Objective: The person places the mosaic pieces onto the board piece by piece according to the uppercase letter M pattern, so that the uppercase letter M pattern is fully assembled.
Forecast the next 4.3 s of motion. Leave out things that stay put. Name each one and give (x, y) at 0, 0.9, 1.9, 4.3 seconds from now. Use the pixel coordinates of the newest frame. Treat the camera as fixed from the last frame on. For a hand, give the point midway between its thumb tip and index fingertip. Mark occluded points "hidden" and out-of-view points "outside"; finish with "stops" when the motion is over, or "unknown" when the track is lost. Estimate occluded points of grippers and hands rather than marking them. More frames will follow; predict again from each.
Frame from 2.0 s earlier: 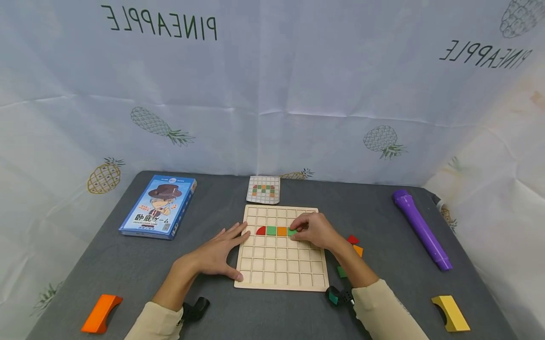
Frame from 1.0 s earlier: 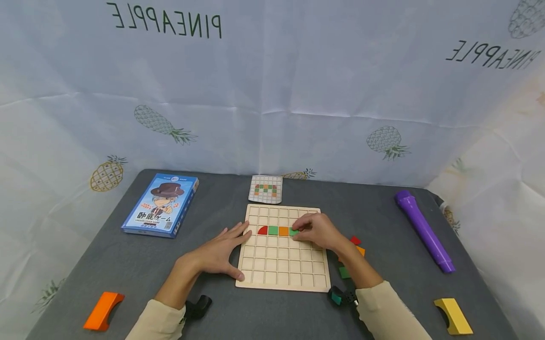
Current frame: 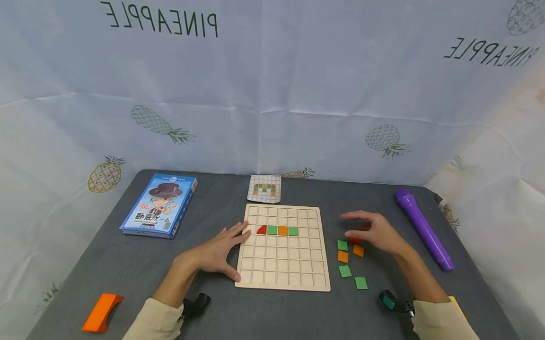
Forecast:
red quarter-circle tile: (353, 241) (353, 241) (355, 238) (321, 221)
right hand: (345, 228) (354, 242) (353, 244) (320, 226)

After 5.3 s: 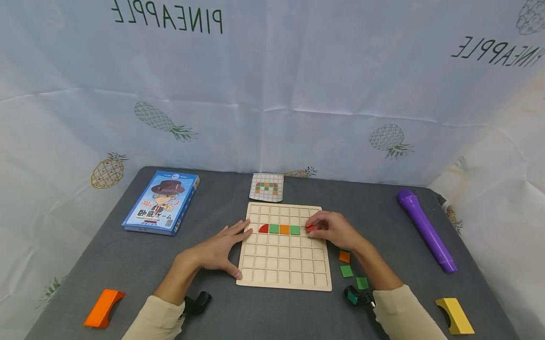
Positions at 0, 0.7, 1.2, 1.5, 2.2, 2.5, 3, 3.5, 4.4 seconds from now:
right hand: (308, 234) (305, 237) (304, 238) (304, 238) (311, 231) (325, 229) (344, 241) (345, 249) (346, 253)

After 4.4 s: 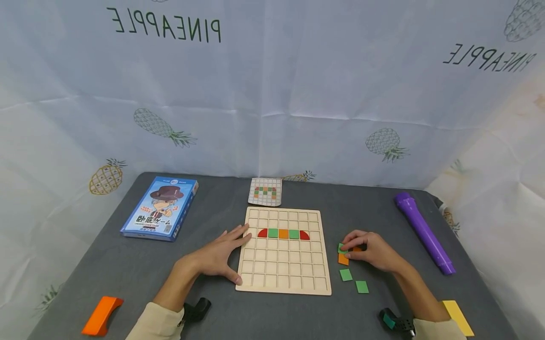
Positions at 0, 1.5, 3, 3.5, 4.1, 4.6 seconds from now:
green square tile: (342, 248) (327, 237) (276, 241) (267, 242) (262, 242) (260, 242)
right hand: (345, 256) (327, 244) (276, 246) (266, 247) (261, 249) (258, 249)

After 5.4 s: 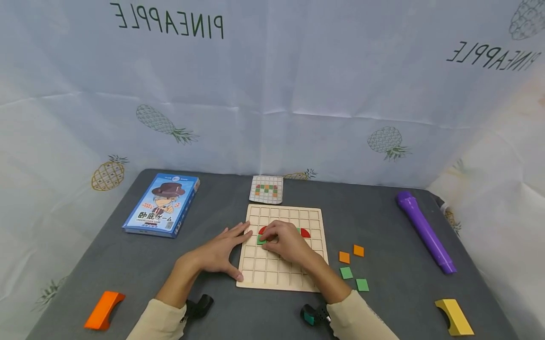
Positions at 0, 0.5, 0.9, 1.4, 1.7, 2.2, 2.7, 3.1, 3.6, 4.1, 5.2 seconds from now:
orange square tile: (344, 257) (344, 257) (344, 257) (344, 257) (344, 257) (344, 257) (344, 257) (344, 257) (346, 257) (345, 252) (338, 241)
right hand: (260, 247) (260, 247) (260, 247) (268, 237) (282, 239) (329, 237) (345, 253) (342, 264) (343, 263) (341, 256) (336, 247)

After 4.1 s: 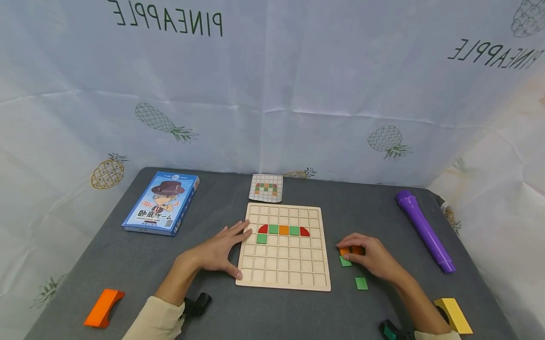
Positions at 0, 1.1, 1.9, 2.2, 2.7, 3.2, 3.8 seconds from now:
orange square tile: (344, 251) (337, 240) (297, 241) (285, 243) (268, 246) (262, 250) (259, 250)
right hand: (341, 255) (335, 246) (297, 245) (285, 246) (267, 251) (261, 255) (258, 256)

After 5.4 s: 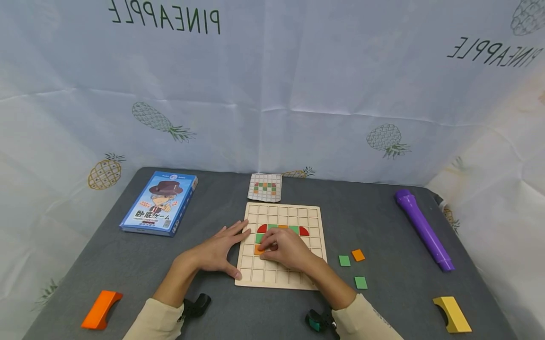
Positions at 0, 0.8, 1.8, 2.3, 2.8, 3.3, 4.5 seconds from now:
right hand: (258, 257) (259, 255) (338, 246) (345, 261) stops

